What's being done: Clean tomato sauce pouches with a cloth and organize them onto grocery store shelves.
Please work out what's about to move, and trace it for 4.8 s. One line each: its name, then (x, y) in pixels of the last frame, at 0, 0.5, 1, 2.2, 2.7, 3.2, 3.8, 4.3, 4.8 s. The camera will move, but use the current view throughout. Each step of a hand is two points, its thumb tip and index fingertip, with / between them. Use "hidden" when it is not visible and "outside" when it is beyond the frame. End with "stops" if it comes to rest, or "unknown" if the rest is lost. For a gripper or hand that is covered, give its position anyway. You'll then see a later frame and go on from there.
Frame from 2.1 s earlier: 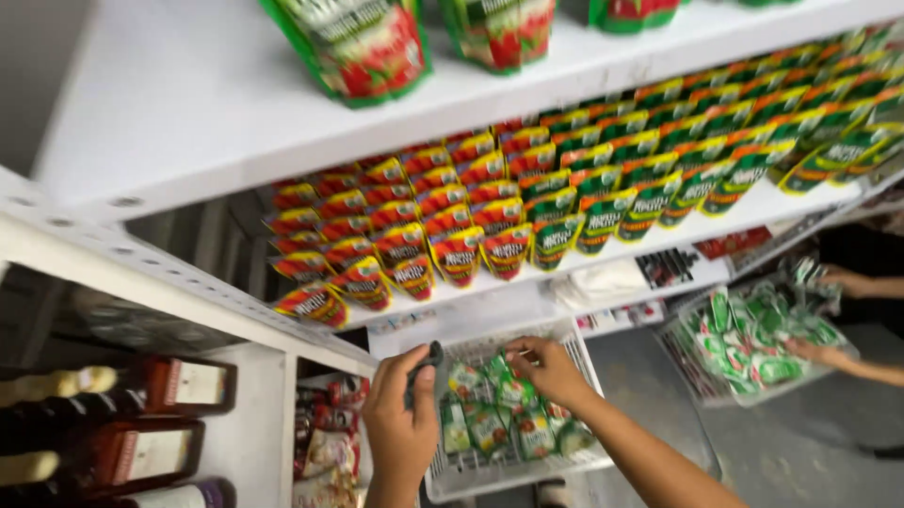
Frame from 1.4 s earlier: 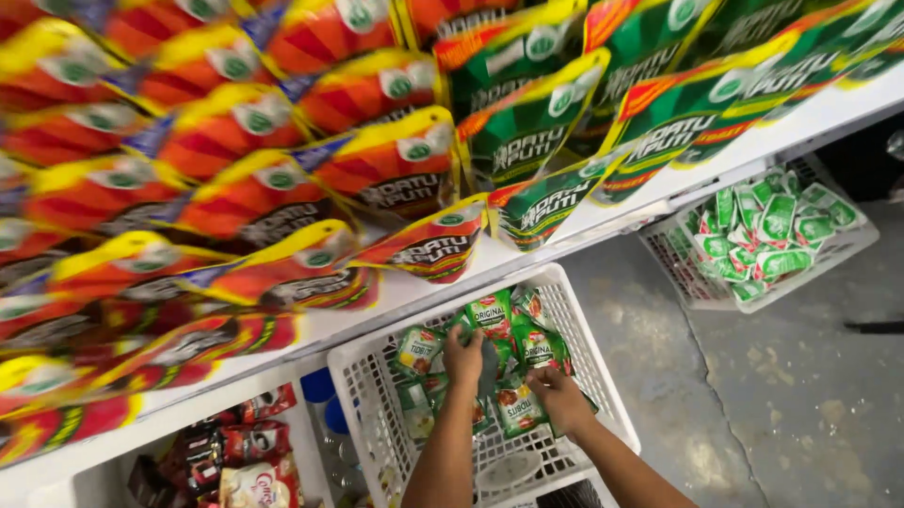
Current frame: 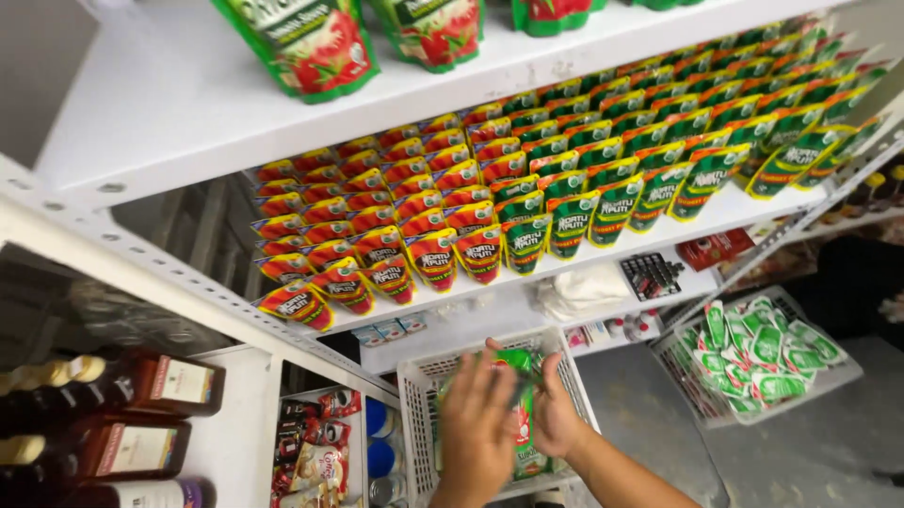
dark gray cloth: (511, 381) (458, 343) (488, 371) (473, 369) (464, 311) (423, 392) (446, 401) (431, 395) (430, 395)
green tomato sauce pouch: (517, 416) (489, 415) (485, 382) (476, 344) (479, 379) (492, 330) (478, 339) (485, 336) (476, 340)
left hand: (512, 412)/(505, 367) (459, 360)/(445, 323) (516, 415)/(512, 371) (494, 410)/(462, 341) (460, 327)/(435, 292) (416, 404)/(414, 359) (467, 392)/(437, 370) (456, 386)/(441, 376) (447, 392)/(427, 363)
right hand: (557, 352)/(487, 348) (527, 363)/(465, 372) (543, 341)/(477, 334) (537, 327)/(471, 305) (516, 351)/(455, 343) (555, 302)/(512, 275) (534, 308)/(470, 307) (550, 306)/(511, 276) (544, 313)/(499, 277)

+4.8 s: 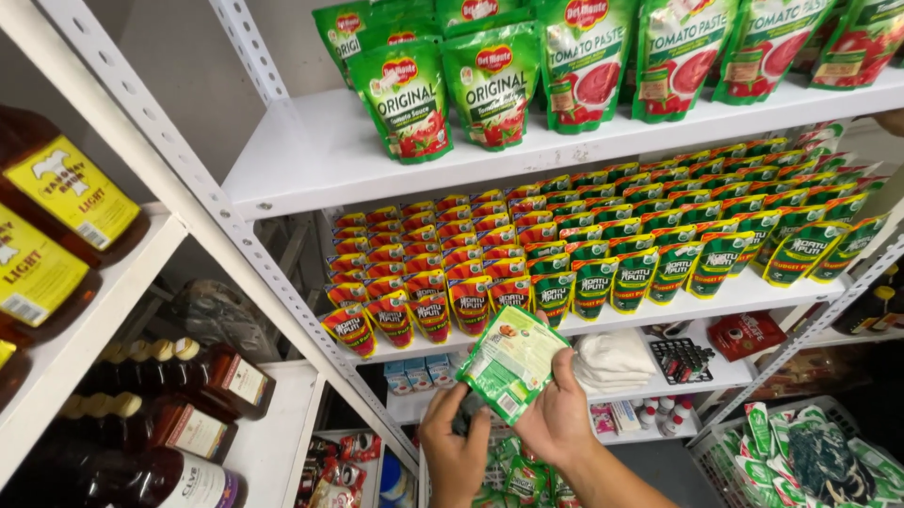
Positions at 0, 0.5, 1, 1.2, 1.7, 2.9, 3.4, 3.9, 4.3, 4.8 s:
dark gray cloth: (468, 411) (459, 406) (461, 401) (452, 409) (439, 387) (330, 284) (184, 30) (207, 85) (278, 24) (282, 25)
green tomato sauce pouch: (511, 363) (514, 361) (496, 362) (497, 384) (485, 408) (394, 312) (243, 108) (291, 71) (313, 75) (318, 79)
left hand: (483, 408)/(467, 383) (483, 403)/(458, 384) (486, 397)/(476, 373) (478, 408)/(484, 397) (473, 380)/(463, 383) (369, 295)/(342, 268) (192, 53)/(187, 45) (243, 28)/(240, 24) (277, 44)/(273, 40) (287, 41)/(281, 38)
right hand: (570, 345)/(533, 315) (576, 350)/(547, 314) (539, 374)/(544, 307) (519, 349)/(499, 329) (488, 369)/(487, 356) (414, 265)/(401, 279) (315, 175)/(315, 158) (272, 168)/(268, 158) (277, 197)/(278, 186) (272, 200)/(277, 189)

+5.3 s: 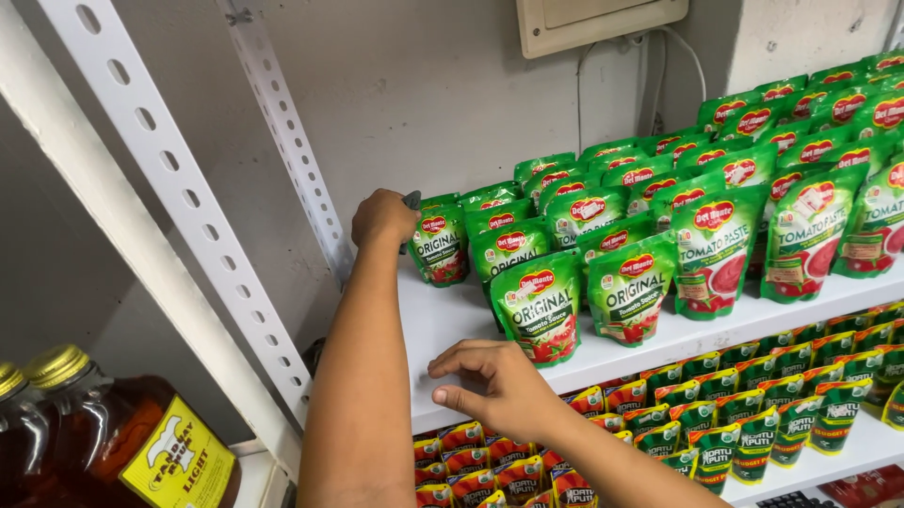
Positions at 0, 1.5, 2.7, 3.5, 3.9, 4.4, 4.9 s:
dark gray cloth: (411, 202) outside outside outside outside outside outside
green tomato sauce pouch: (438, 246) hidden hidden hidden (577, 359) stops
left hand: (417, 216)/(409, 212) outside outside outside outside outside outside
right hand: (437, 395)/(434, 380) outside outside outside outside outside outside

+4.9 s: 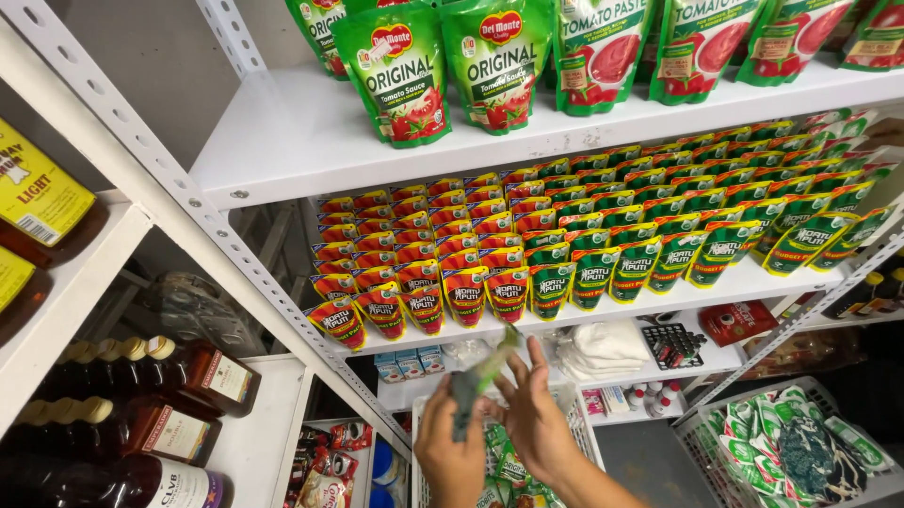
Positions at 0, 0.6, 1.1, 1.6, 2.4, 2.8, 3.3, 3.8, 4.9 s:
dark gray cloth: (465, 398) (516, 365) (473, 359) (474, 408) (467, 403) (485, 398) (435, 411) (432, 405) (402, 384)
green tomato sauce pouch: (494, 361) (512, 393) (507, 388) (509, 362) (506, 363) (525, 352) (486, 409) (480, 420) (465, 389)
left hand: (478, 395)/(461, 388) (524, 393)/(508, 347) (470, 367)/(468, 346) (476, 414)/(470, 384) (492, 412)/(458, 370) (516, 401)/(482, 356) (459, 405)/(473, 388) (466, 392)/(458, 399) (425, 370)/(426, 385)
right hand: (549, 364)/(527, 337) (524, 366)/(485, 358) (553, 356)/(505, 337) (554, 345)/(511, 338) (555, 346)/(502, 340) (582, 359)/(547, 315) (497, 370)/(477, 361) (477, 386)/(470, 383) (491, 349)/(471, 366)

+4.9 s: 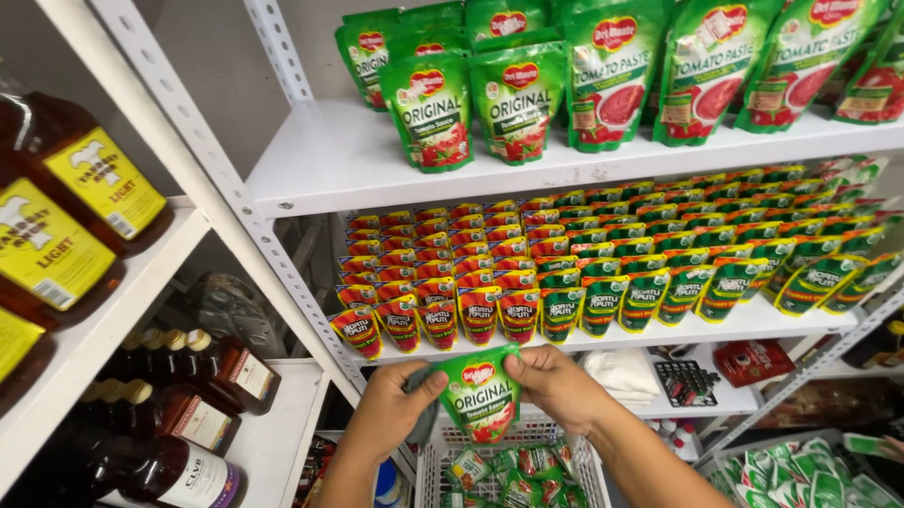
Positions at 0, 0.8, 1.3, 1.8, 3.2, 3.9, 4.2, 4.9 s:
dark gray cloth: (421, 388) (295, 74) (258, 73) (275, 66) (270, 113) (359, 133) (362, 235) (500, 491)
green tomato sauce pouch: (482, 395) (321, 148) (338, 74) (345, 67) (350, 78) stops
left hand: (444, 375)/(443, 390) (291, 90)/(292, 69) (312, 29)/(310, 19) (329, 28)/(323, 21) (334, 93)/(335, 85) (363, 139)/(350, 133) (379, 227)/(373, 218) (509, 494)/(503, 490)
right hand: (508, 358)/(488, 374) (360, 146)/(355, 136) (348, 154)/(339, 126) (334, 177)/(322, 142) (321, 205)/(312, 200) (371, 252)/(363, 246) (433, 302)/(421, 291) (553, 459)/(551, 465)

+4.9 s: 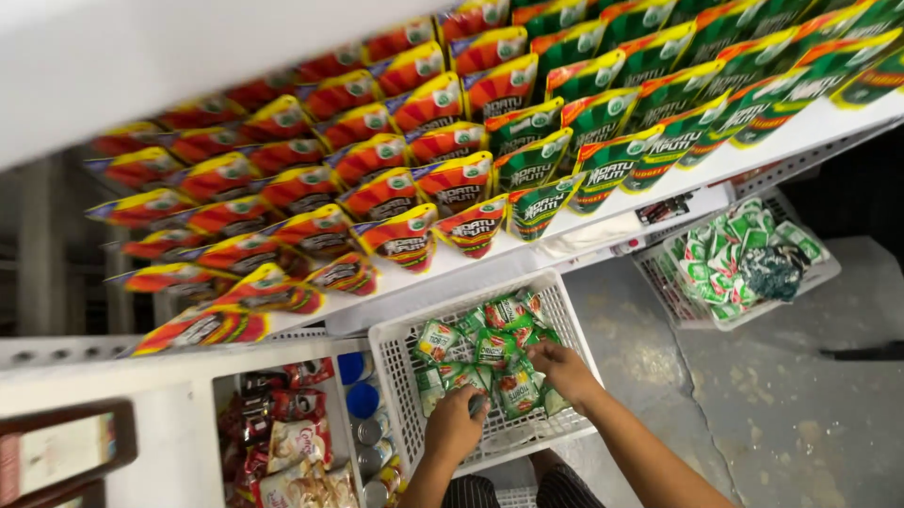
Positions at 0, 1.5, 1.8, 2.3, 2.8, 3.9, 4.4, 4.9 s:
dark gray cloth: (476, 405) hidden hidden (523, 386) (471, 399) (435, 417) (470, 478) (379, 506)
green tomato sauce pouch: (494, 347) (508, 326) (503, 317) (510, 337) (515, 382) (462, 417) (432, 427) (454, 442)
left hand: (487, 407)/(478, 400) (505, 348)/(504, 348) (504, 338)/(506, 328) (522, 375)/(520, 358) (494, 385)/(479, 370) (447, 418)/(409, 358) (509, 501)/(445, 438) (446, 499)/(424, 442)
right hand: (529, 352)/(526, 353) (532, 359)/(528, 364) (534, 358)/(530, 361) (524, 352)/(524, 321) (540, 329)/(492, 348) (472, 374)/(412, 356) (497, 409)/(426, 364) (530, 394)/(445, 354)

